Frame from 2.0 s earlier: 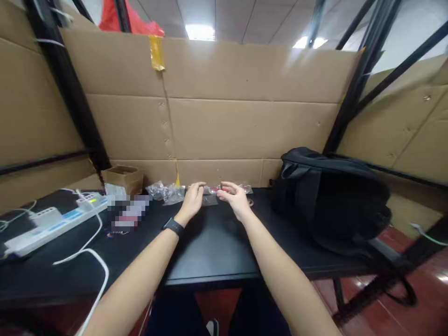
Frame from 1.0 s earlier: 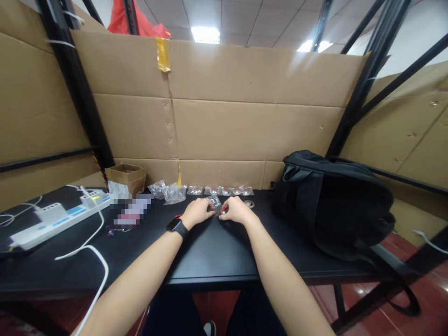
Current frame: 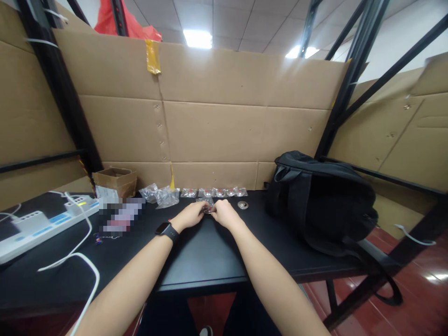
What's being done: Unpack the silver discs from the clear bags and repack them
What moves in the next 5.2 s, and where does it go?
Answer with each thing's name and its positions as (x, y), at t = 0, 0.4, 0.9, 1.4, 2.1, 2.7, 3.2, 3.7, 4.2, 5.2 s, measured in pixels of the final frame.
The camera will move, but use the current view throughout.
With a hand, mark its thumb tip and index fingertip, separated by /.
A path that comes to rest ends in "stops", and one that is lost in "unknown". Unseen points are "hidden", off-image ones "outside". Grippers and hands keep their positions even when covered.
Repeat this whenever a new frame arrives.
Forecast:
clear plastic bag: (209, 206) (207, 210) (207, 208) (210, 208) (212, 205) (215, 206) (212, 207) (205, 202) (200, 187) hidden
pair of silver discs with red stems: (210, 210) (208, 210) (207, 206) (209, 206) (212, 206) (215, 207) (213, 207) (207, 203) (202, 188) hidden
clear plastic bag: (167, 198) (167, 198) (167, 198) (167, 198) (167, 198) (167, 198) (167, 198) (167, 198) (170, 200) (167, 183)
left hand: (202, 213)/(210, 209) (205, 218)/(212, 207) (208, 219)/(214, 201) (206, 212)/(206, 208) (212, 212)/(211, 204) (216, 209)/(219, 204) (209, 208)/(212, 209) (204, 205)/(204, 206) (165, 206)/(171, 201) (169, 186)/(173, 188)
right hand: (213, 214)/(213, 214) (213, 215)/(209, 215) (209, 206)/(212, 198) (218, 208)/(214, 205) (220, 205)/(220, 206) (223, 207)/(218, 205) (216, 212)/(212, 207) (209, 206)/(210, 204) (200, 188)/(202, 188) (243, 200)/(242, 195)

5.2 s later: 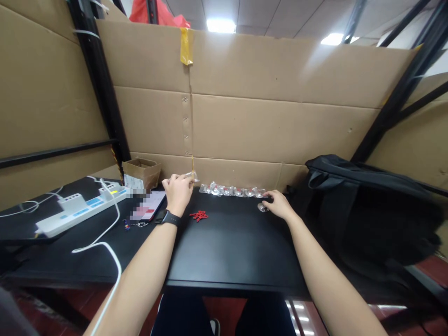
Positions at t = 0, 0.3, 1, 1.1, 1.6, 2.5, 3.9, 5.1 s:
clear plastic bag: (190, 178) (221, 201) (220, 205) stops
silver disc: (263, 206) (264, 207) (264, 205) (264, 203) (256, 200) (242, 202) (241, 217) (246, 218)
small red plastic stem: hidden hidden hidden (204, 212) (210, 198) (238, 200) (245, 214) (249, 213)
left hand: (192, 181)/(195, 184) (225, 203)/(224, 200) (204, 210)/(204, 213) (204, 206)/(203, 210) (211, 201)/(211, 202) (235, 199)/(235, 201) (201, 204)/(199, 206) (208, 202)/(207, 203)
right hand: (264, 202)/(263, 197) (263, 214)/(260, 206) (264, 209)/(261, 201) (262, 206)/(260, 199) (251, 206)/(250, 196) (237, 209)/(239, 196) (246, 211)/(245, 213) (249, 210)/(247, 210)

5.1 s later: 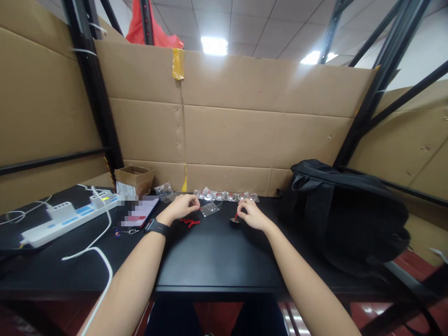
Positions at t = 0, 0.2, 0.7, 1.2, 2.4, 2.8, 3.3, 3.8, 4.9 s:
silver disc: hidden hidden (254, 210) (254, 209) (224, 203) (225, 201) (227, 204) (227, 202) (236, 231)
small red plastic stem: (197, 203) (198, 204) (205, 201) (214, 202) (219, 205) (222, 204) (225, 204) (226, 204) (234, 231)
left hand: (199, 207)/(198, 208) (200, 206)/(199, 205) (207, 203)/(207, 204) (215, 203)/(215, 204) (224, 206)/(226, 204) (228, 203)/(228, 203) (226, 205)/(227, 205) (226, 204)/(226, 204) (219, 202)/(221, 205)
right hand: (239, 213)/(238, 214) (241, 212)/(239, 212) (254, 216)/(251, 206) (254, 211)/(252, 205) (227, 212)/(228, 202) (228, 210)/(230, 202) (226, 210)/(230, 206) (229, 206)/(228, 203) (238, 221)/(238, 224)

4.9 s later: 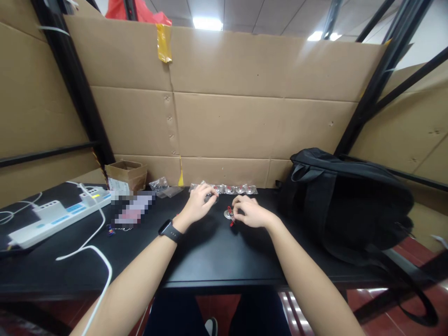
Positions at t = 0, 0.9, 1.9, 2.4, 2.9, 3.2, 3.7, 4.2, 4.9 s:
silver disc: (229, 214) (230, 214) (220, 213) (215, 213) (216, 218) (217, 218) (217, 213) (221, 199) (211, 195)
silver disc: (234, 224) (233, 214) (230, 214) (229, 215) (229, 216) (229, 216) (230, 213) (230, 196) (238, 202)
small red plastic stem: (229, 208) (228, 208) (217, 208) (213, 209) hidden hidden hidden (217, 196) (214, 194)
small red plastic stem: (232, 224) (231, 208) (230, 209) (230, 209) (230, 212) (231, 212) (233, 207) (234, 193) (242, 196)
left hand: (215, 195)/(218, 198) (231, 212)/(231, 205) (221, 210)/(220, 212) (215, 210)/(213, 214) (215, 214)/(215, 217) (215, 214)/(215, 220) (218, 208)/(216, 212) (218, 196)/(218, 197) (214, 194)/(214, 196)
right hand: (236, 214)/(236, 217) (230, 208)/(231, 210) (234, 207)/(231, 204) (230, 212)/(226, 209) (230, 213)/(228, 214) (230, 218)/(227, 215) (233, 209)/(232, 210) (236, 193)/(235, 194) (241, 199)/(242, 200)

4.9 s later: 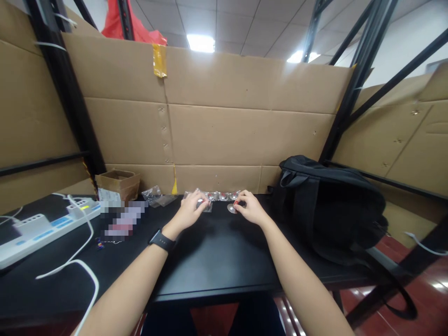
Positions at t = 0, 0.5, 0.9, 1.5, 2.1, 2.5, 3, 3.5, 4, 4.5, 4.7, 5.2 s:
silver disc: (205, 203) (215, 201) (215, 200) (215, 201) (216, 204) (217, 203) (216, 204) (229, 200) (230, 204) (226, 216) stops
silver disc: (232, 208) (223, 198) (218, 200) (217, 201) (218, 204) (218, 203) (218, 204) (230, 200) (232, 204) (227, 216) stops
small red plastic stem: (236, 203) (230, 195) (225, 198) (222, 199) (223, 205) (222, 199) (221, 202) (229, 198) (232, 201) (226, 214) (225, 213) (225, 210)
left hand: (209, 201)/(208, 204) (216, 200)/(218, 203) (216, 201)/(219, 201) (217, 202)/(219, 206) (217, 202)/(218, 206) (217, 203)/(219, 207) (217, 202)/(218, 206) (199, 210)/(199, 203) (208, 221)/(215, 220) (218, 226)/(222, 225) (218, 228)/(221, 225) (215, 226)/(219, 226)
right hand: (235, 206)/(236, 207) (228, 196)/(227, 197) (223, 199)/(221, 201) (220, 202)/(220, 202) (218, 209)/(216, 198) (219, 205)/(217, 193) (217, 209)/(214, 197) (226, 204)/(225, 193) (228, 210)/(228, 202) (227, 223)/(227, 220) (224, 223)/(224, 220) (224, 220)/(225, 215)

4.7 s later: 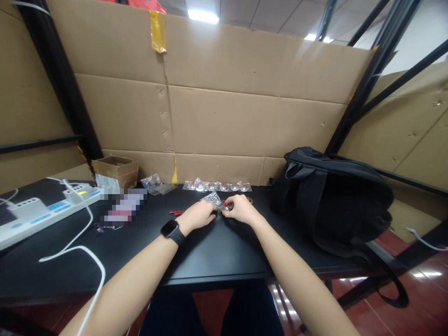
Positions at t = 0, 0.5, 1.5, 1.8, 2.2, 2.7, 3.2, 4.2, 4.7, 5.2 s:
silver disc: (226, 206) (225, 203) (219, 209) (220, 208) (217, 207) (216, 206) (216, 206) (215, 206) (218, 208) (219, 205)
silver disc: (227, 206) (226, 203) (220, 209) (220, 208) (218, 207) (216, 206) (217, 206) (215, 206) (219, 208) (220, 205)
left hand: (218, 217)/(221, 214) (215, 216)/(219, 216) (215, 216)/(220, 204) (216, 216)/(221, 202) (217, 216)/(221, 201) (216, 217)/(220, 201) (216, 217)/(222, 200) (213, 221)/(218, 202) (208, 208)/(212, 204) (212, 204)/(209, 206)
right hand: (225, 213)/(225, 209) (225, 210)/(226, 205) (220, 215)/(220, 213) (221, 214)/(219, 211) (220, 214)/(218, 212) (220, 213)/(217, 212) (216, 212)/(222, 207) (218, 208)/(220, 200) (229, 209)/(226, 202) (226, 204)/(226, 205)

